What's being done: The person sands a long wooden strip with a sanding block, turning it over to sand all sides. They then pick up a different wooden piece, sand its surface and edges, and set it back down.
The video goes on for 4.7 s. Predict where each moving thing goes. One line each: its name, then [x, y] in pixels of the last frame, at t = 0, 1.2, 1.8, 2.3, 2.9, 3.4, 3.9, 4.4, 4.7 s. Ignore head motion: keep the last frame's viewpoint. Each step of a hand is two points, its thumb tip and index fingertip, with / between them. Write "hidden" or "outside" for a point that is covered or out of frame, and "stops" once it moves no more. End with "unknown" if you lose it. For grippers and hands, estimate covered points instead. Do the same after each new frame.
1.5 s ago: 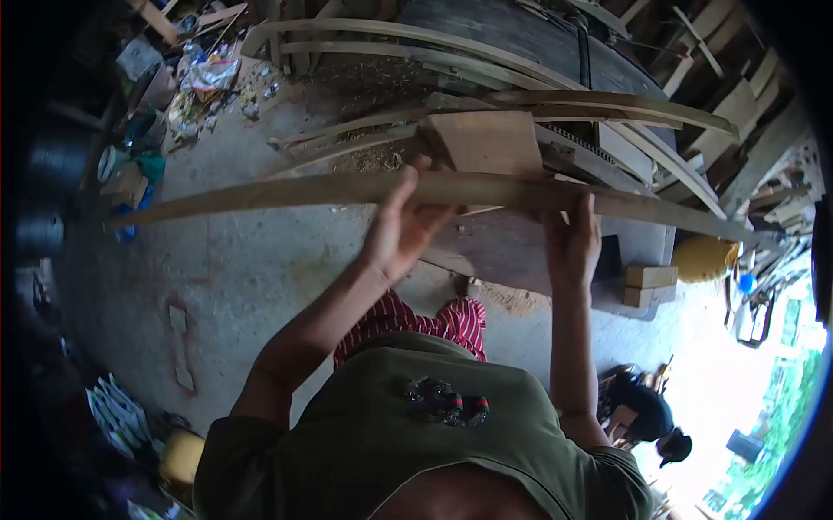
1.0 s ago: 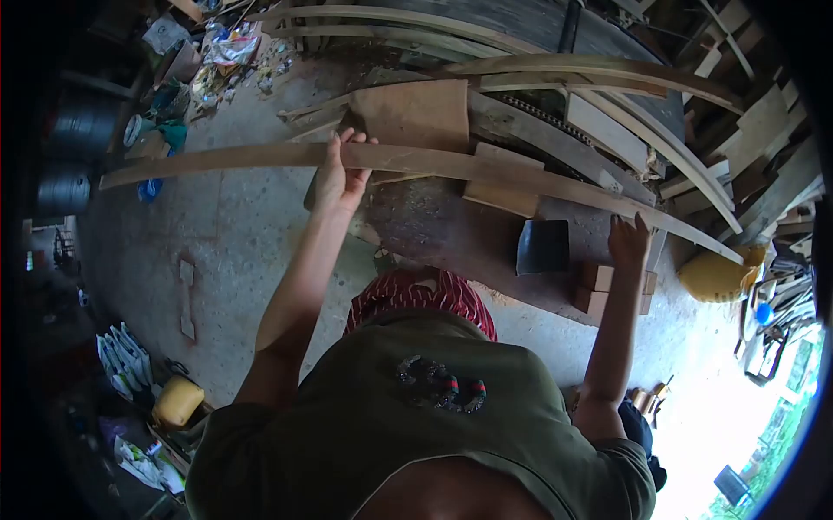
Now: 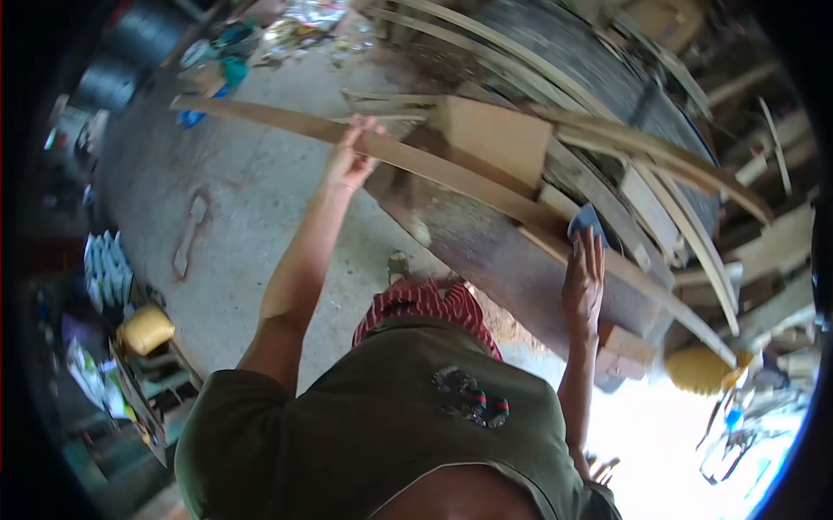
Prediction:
long curved wooden strip: [488, 191] [376, 143] [342, 130] [258, 116] [199, 114] [180, 122] [188, 126] [194, 123] [202, 124]
dark square sanding pad: [587, 227] [470, 173] [439, 157] [180, 103] [164, 104] [165, 111] [166, 117] [170, 117] [194, 102]
left hand: [356, 122]/[361, 116] [214, 102]/[223, 95] [162, 109]/[173, 103] [175, 97]/[187, 87] [164, 112]/[180, 94] [158, 118]/[166, 99] [156, 122]/[172, 99] [157, 116]/[180, 98] [176, 111]/[186, 97]
right hand: [575, 259]/[580, 234] [454, 187]/[471, 165] [418, 168]/[440, 149] [185, 117]/[182, 98] [172, 115]/[165, 104] [174, 122]/[165, 111] [179, 129]/[161, 124] [179, 127]/[166, 120] [205, 118]/[191, 100]

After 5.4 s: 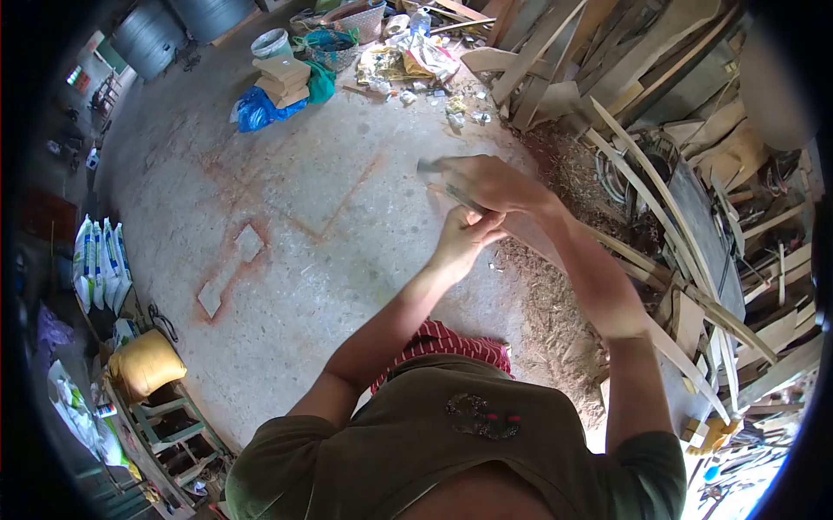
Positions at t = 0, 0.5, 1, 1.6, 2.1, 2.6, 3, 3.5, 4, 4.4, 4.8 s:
long curved wooden strip: [651, 333] [608, 295] [704, 396] [643, 326] [655, 319] [643, 330] [644, 336] [627, 318] [634, 305] [643, 313] [647, 319]
dark square sanding pad: [449, 182] [441, 200] [453, 192] [561, 219] [574, 211] [563, 262] [537, 271] [658, 336] [659, 321] [479, 192] [663, 335]
left hand: [499, 211]/[502, 209] [501, 210]/[500, 196] [508, 226]/[500, 207] [454, 185]/[471, 192] [443, 212]/[432, 197] [479, 182]/[480, 198] [474, 202]/[461, 211] [467, 234]/[475, 220] [481, 209]/[486, 202] [460, 177]/[470, 177] [482, 212]/[486, 208]
right hand: [462, 180]/[452, 170] [465, 191]/[448, 191] [471, 223]/[453, 217] [562, 252]/[562, 219] [575, 243]/[578, 213] [553, 288]/[556, 252] [539, 299]/[545, 266] [638, 337]/[652, 324] [641, 327]/[659, 304] [473, 231]/[478, 184] [638, 333]/[661, 318]

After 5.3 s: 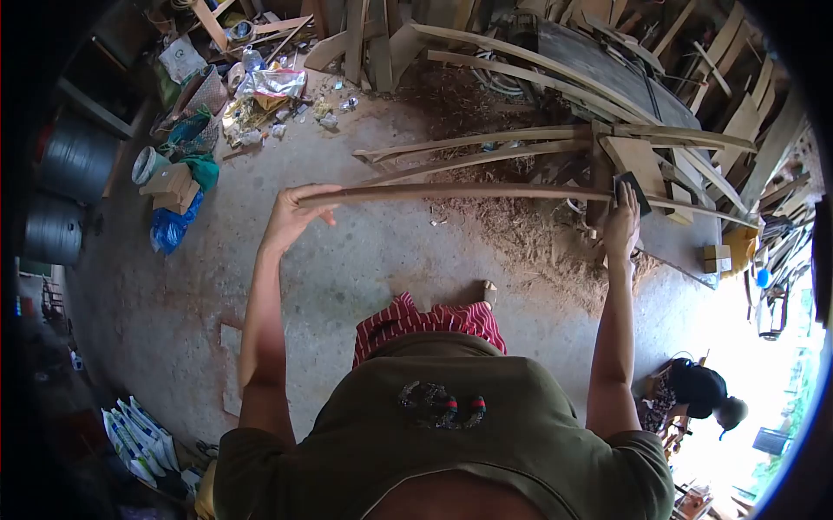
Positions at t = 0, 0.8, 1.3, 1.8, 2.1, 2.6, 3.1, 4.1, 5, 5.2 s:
long curved wooden strip: [573, 191] [578, 189] [579, 187] [533, 184] [546, 186] [533, 201] [547, 198] [554, 196] [564, 198] [532, 200]
dark square sanding pad: [631, 195] [489, 184] [533, 172] [566, 177] [475, 180] [360, 200] [526, 193] [505, 196] [392, 196] [562, 195]
left hand: [330, 202]/[337, 188] [336, 201]/[344, 184] [336, 203]/[343, 205] [328, 188]/[345, 179] [323, 184]/[341, 171] [327, 205]/[362, 189] [356, 193]/[376, 191] [353, 186]/[373, 190] [332, 175]/[369, 187] [382, 205]/[374, 191]
right hand: [602, 204]/[613, 177] [501, 212]/[493, 171] [528, 203]/[527, 163] [554, 196]/[561, 162] [487, 220]/[460, 177] [370, 231]/[348, 197] [518, 227]/[512, 188] [501, 231]/[485, 187] [393, 228]/[378, 190] [547, 222]/[543, 181]

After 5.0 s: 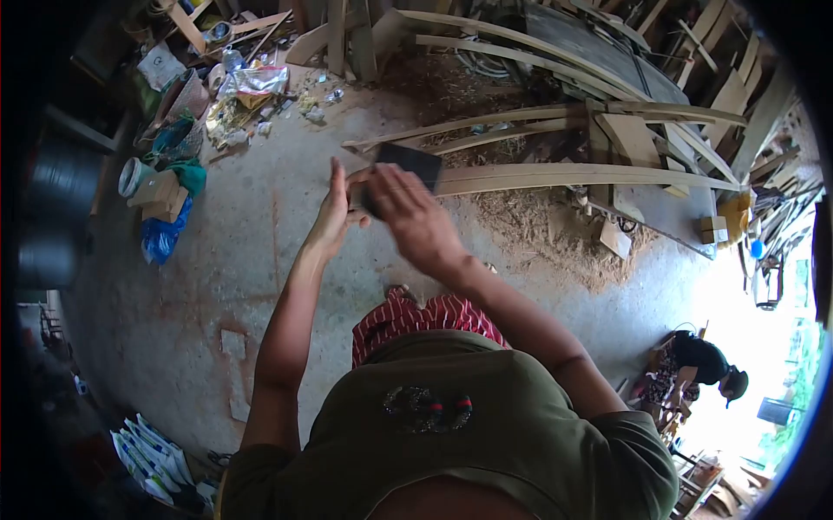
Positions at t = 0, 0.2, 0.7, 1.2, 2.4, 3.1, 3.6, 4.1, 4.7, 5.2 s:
long curved wooden strip: [573, 174] [541, 177] [589, 178] [595, 178] [588, 174] [575, 169] [571, 169] stops
dark square sanding pad: [401, 179] [568, 171] [556, 165] [541, 168] [610, 165] [629, 168] [385, 187] [521, 163] [576, 162] [584, 162]
left hand: [336, 162]/[373, 173] [391, 190]/[379, 177] [428, 210]/[417, 188] [451, 212]/[420, 196] [446, 204]/[416, 192] [409, 206]/[389, 167] [347, 167]/[363, 154] [363, 165]/[377, 166] [358, 171]/[371, 174] [357, 176]/[365, 179]
right hand: [403, 212]/[386, 174] [553, 199]/[547, 159] [553, 195]/[547, 165] [558, 193]/[545, 173] [601, 182]/[596, 164] [618, 184]/[624, 165] [409, 211]/[385, 182] [527, 194]/[521, 164] [566, 171]/[559, 166] [585, 183]/[578, 165]

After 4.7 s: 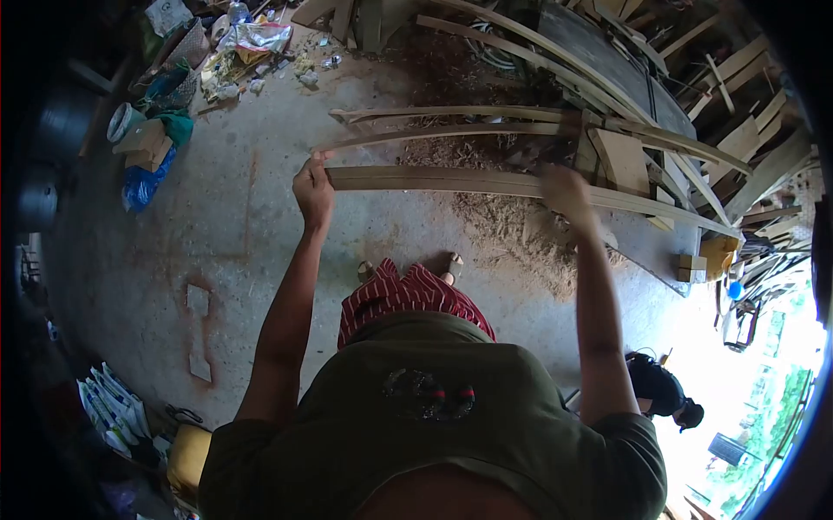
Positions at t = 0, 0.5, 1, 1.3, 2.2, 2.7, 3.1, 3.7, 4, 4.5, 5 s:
long curved wooden strip: [536, 186] [543, 188] [585, 186] [584, 188] [599, 193] [607, 169] [608, 179] [607, 177] [612, 179] [599, 170] [599, 171]
dark square sanding pad: [553, 175] [563, 177] [550, 180] [608, 183] [627, 185] [629, 167] [655, 186] [663, 196] [573, 141] [638, 174] [626, 169]
left hand: [317, 155]/[332, 157] [316, 159]/[326, 161] [426, 180]/[437, 145] [441, 180]/[449, 157] [466, 196]/[439, 171] [485, 135]/[470, 101] [481, 149]/[470, 115] [489, 146]/[478, 117] [482, 145]/[474, 115] [482, 140]/[472, 107] [477, 142]/[479, 106]
right hand: [540, 183]/[534, 176] [558, 199]/[555, 179] [556, 209]/[559, 178] [597, 205]/[605, 182] [623, 209]/[627, 184] [634, 194]/[634, 166] [644, 203]/[652, 181] [654, 209]/[657, 190] [574, 164]/[568, 138] [631, 188]/[624, 177] [616, 192]/[617, 162]

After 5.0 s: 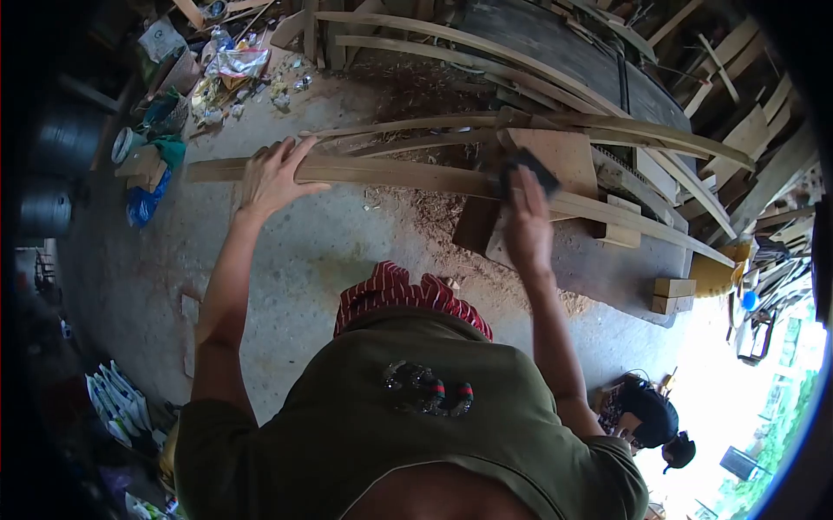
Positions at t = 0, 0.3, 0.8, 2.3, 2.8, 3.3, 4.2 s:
long curved wooden strip: [488, 185] [505, 177] [487, 169] [425, 161] [478, 170] [497, 173] [581, 220]
dark square sanding pad: [528, 177] [604, 191] [521, 160] [280, 150] [248, 156] [584, 191] [655, 228]
left hand: [316, 178]/[308, 142] [318, 168]/[308, 151] [309, 164]/[291, 155] [256, 163]/[246, 146] [237, 162]/[228, 154] [250, 168]/[242, 141] [492, 224]/[500, 211]
right hand: [515, 210]/[512, 170] [591, 217]/[601, 181] [525, 195]/[521, 155] [307, 175]/[276, 146] [260, 188]/[246, 155] [563, 210]/[579, 177] [640, 251]/[653, 227]

